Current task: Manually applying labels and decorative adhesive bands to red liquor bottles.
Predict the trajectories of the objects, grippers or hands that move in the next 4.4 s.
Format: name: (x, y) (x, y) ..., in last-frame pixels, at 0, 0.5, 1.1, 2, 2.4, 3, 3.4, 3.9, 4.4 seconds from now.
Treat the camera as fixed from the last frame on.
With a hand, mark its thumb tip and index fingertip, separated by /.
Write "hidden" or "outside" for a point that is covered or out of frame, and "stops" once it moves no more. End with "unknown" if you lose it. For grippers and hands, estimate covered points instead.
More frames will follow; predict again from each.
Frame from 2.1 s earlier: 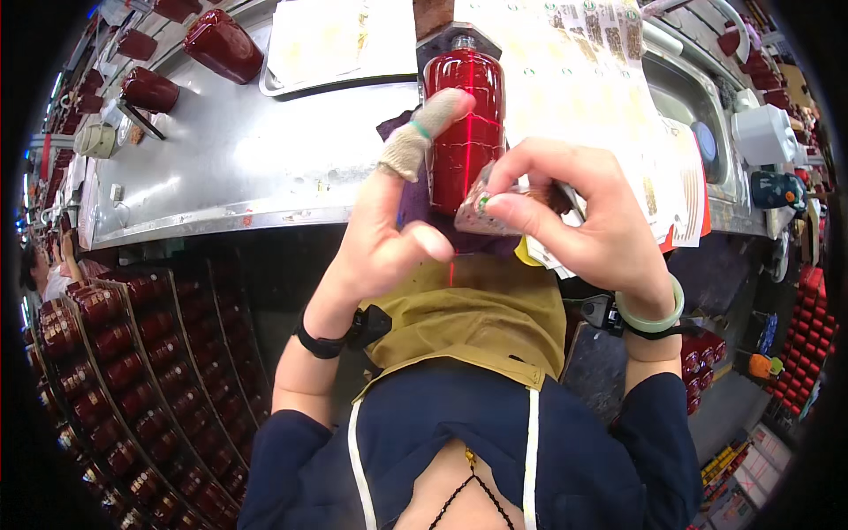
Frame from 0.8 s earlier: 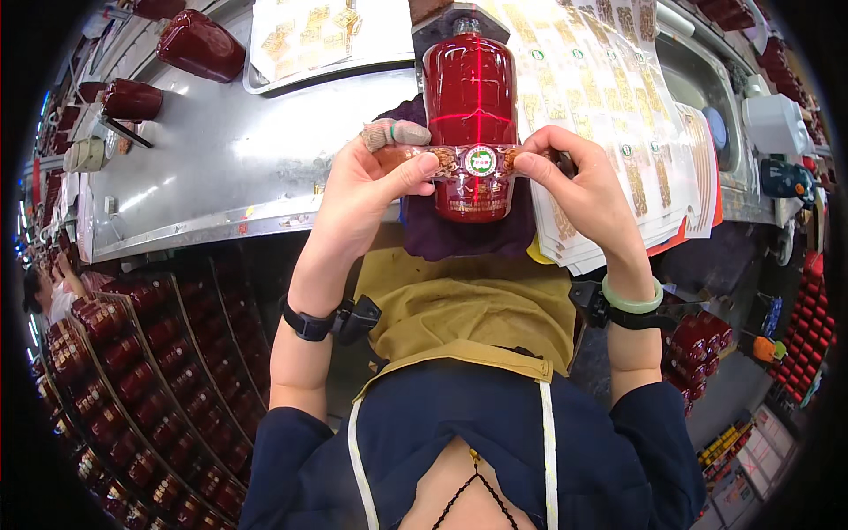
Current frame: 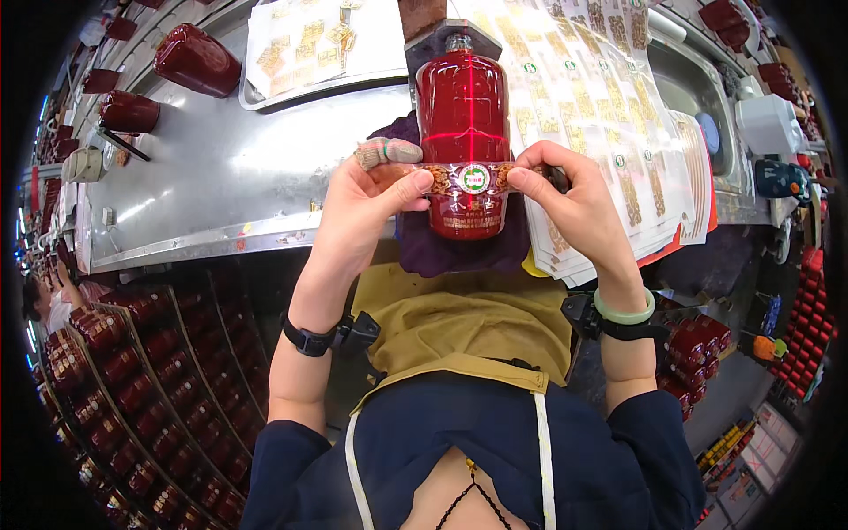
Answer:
dark green scraper card: (556, 178) (555, 178) (557, 178) (552, 175) (559, 178) (546, 174) (509, 228) (550, 220) (541, 203)
left hand: (422, 174)/(415, 155) (423, 174)/(413, 154) (429, 176)/(416, 155) (428, 176)/(414, 149) (406, 167)/(387, 128) (448, 192)/(408, 125) (458, 201)/(411, 122) (464, 279)/(432, 202) (471, 269)/(397, 151)
right hand: (510, 174)/(513, 176) (510, 174)/(512, 176) (509, 175)/(515, 179) (556, 151)/(549, 134) (520, 172)/(526, 146) (552, 179)/(566, 134) (522, 278)/(508, 254) (558, 209)/(558, 188) (472, 259)/(528, 140)

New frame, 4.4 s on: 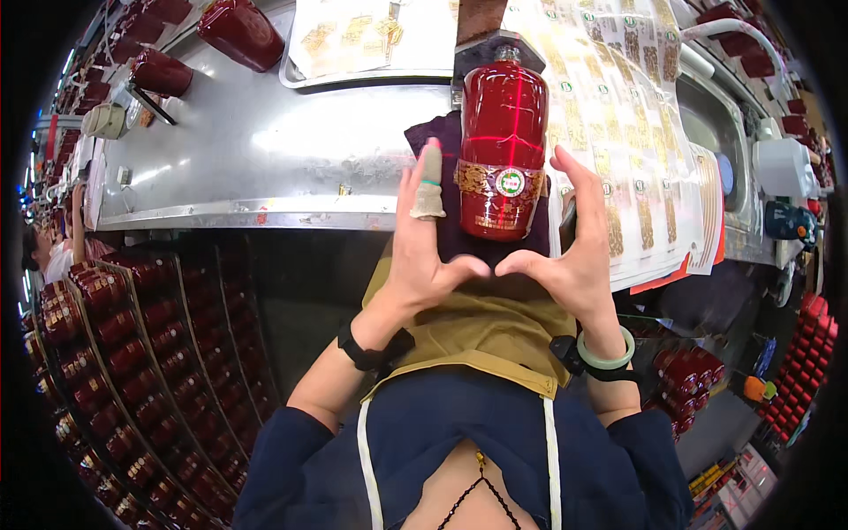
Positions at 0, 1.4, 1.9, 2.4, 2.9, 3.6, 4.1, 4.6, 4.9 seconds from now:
dark green scraper card: (567, 215) (575, 192) (561, 204) (585, 204) (564, 195) (554, 180) (567, 186) (558, 194) (550, 195)
left hand: (495, 268)/(437, 147) (448, 173)/(446, 127) (501, 267)/(474, 173) (491, 222)/(467, 147) (485, 227)/(472, 168) (501, 234)/(500, 161) (477, 215)/(447, 126) (480, 225)/(462, 148) (481, 221)/(474, 172)
right hand: (495, 260)/(562, 154) (523, 193)/(555, 136) (502, 233)/(555, 142) (523, 208)/(551, 148) (518, 184)/(535, 146) (566, 174)/(572, 147) (577, 174)/(580, 159) (522, 182)/(530, 159) (506, 185)/(527, 160)

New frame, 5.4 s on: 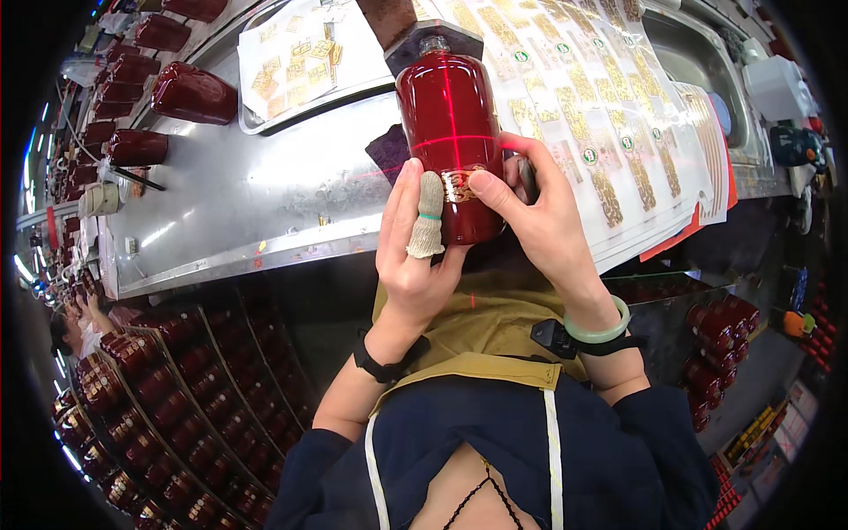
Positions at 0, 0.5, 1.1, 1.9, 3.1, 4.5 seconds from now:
dark green scraper card: (527, 179) (530, 172) (538, 161) (544, 171) (536, 173) (529, 175)
left hand: (460, 221)/(433, 176) (476, 229)/(453, 175) (472, 214)/(405, 136) (481, 215)/(398, 136) (424, 186)/(409, 137) (427, 191)/(399, 149)
right hand: (470, 180)/(493, 147) (497, 167)/(504, 139) (535, 146)/(541, 125) (498, 167)/(510, 136) (488, 170)/(499, 137) (474, 179)/(495, 136)

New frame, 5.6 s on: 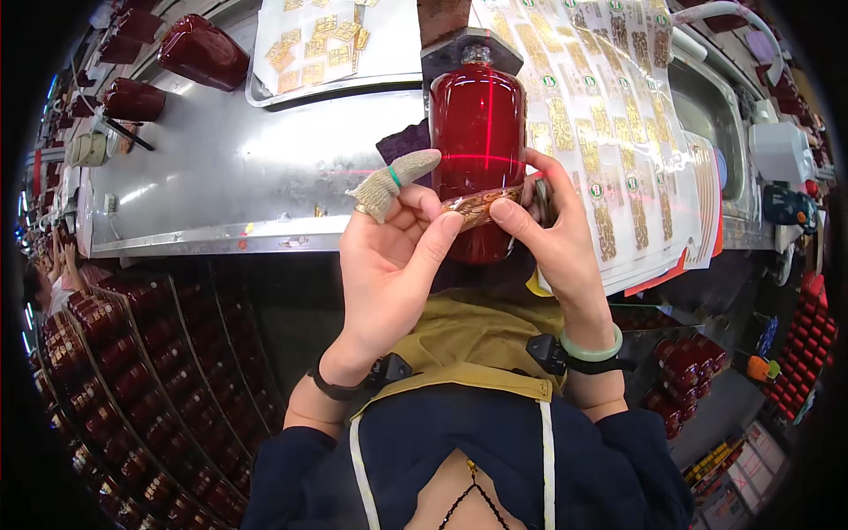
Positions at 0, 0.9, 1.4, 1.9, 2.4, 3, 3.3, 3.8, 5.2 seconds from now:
gold patterned label band with green emblem: (477, 205) (472, 207) (474, 205) (477, 204) (478, 201) (481, 206) (498, 200) (457, 195) (474, 193)
dark green scraper card: (542, 201) (543, 199) (544, 199) (547, 200) (556, 203) (515, 213) (562, 169) hidden (583, 161)
right hand: (490, 203)/(516, 156) (494, 197)/(510, 157) (495, 197)/(511, 157) (499, 195)/(516, 155) (551, 192)/(556, 158) (510, 199)/(529, 178) (547, 194)/(554, 168) (515, 196)/(498, 191) (597, 153)/(610, 126)

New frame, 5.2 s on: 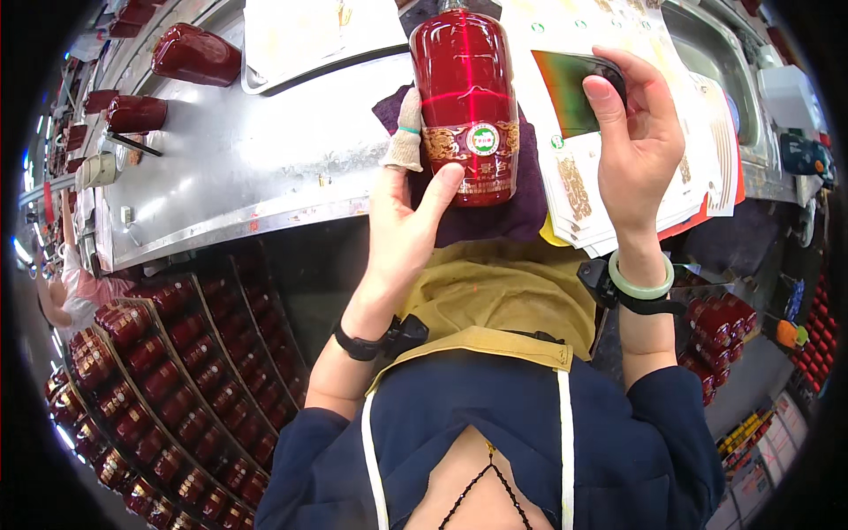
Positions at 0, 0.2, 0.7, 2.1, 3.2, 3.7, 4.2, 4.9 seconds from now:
gold patterned label band with green emblem: (470, 140) (471, 139) (445, 141) (472, 140) (467, 142) (476, 143) stops
dark green scraper card: (575, 91) (567, 92) hidden (554, 71) (506, 145) (592, 100) (576, 134) (551, 150)
left hand: (460, 166)/(415, 100) (460, 171)/(409, 99) (474, 191)/(416, 122) (495, 206)/(413, 108) (474, 189)/(430, 110) (472, 172)/(511, 123) (473, 192)/(439, 118) (470, 193)/(437, 120)
right hand: (588, 80)/(597, 54) (578, 88)/(585, 60) (475, 162)/(462, 146) (557, 97)/(562, 80) (513, 192)/(495, 179) (604, 93)/(613, 73) (588, 110)/(588, 98) (508, 150)/(523, 135)

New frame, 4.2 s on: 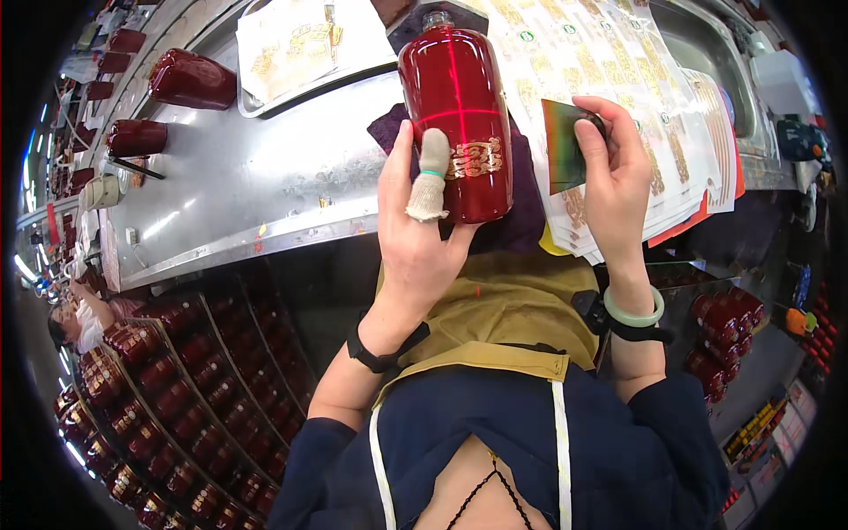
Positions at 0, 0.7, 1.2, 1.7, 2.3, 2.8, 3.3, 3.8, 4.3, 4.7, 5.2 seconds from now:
dark green scraper card: (570, 143) (546, 161) (534, 170) (526, 187) (537, 165) (535, 163) (527, 160) (505, 163) (504, 155) (457, 239) (452, 258)
left hand: (471, 207)/(432, 137) (468, 208)/(430, 138) (473, 205)/(442, 146) (469, 204)/(437, 138) (441, 152)/(417, 104) (470, 154)/(431, 103) (470, 156)/(408, 96) (478, 213)/(408, 139) (469, 199)/(412, 127) (473, 202)/(413, 131) (468, 204)/(426, 145)
right hand: (580, 118)/(579, 106) (502, 164)/(518, 147) (529, 144)/(528, 129) (531, 156)/(527, 141) (504, 153)/(539, 136) (503, 156)/(536, 140) (534, 144)/(537, 126) (518, 203)/(496, 194) (530, 203)/(506, 184) (508, 234)/(477, 226) (502, 250)/(472, 240)

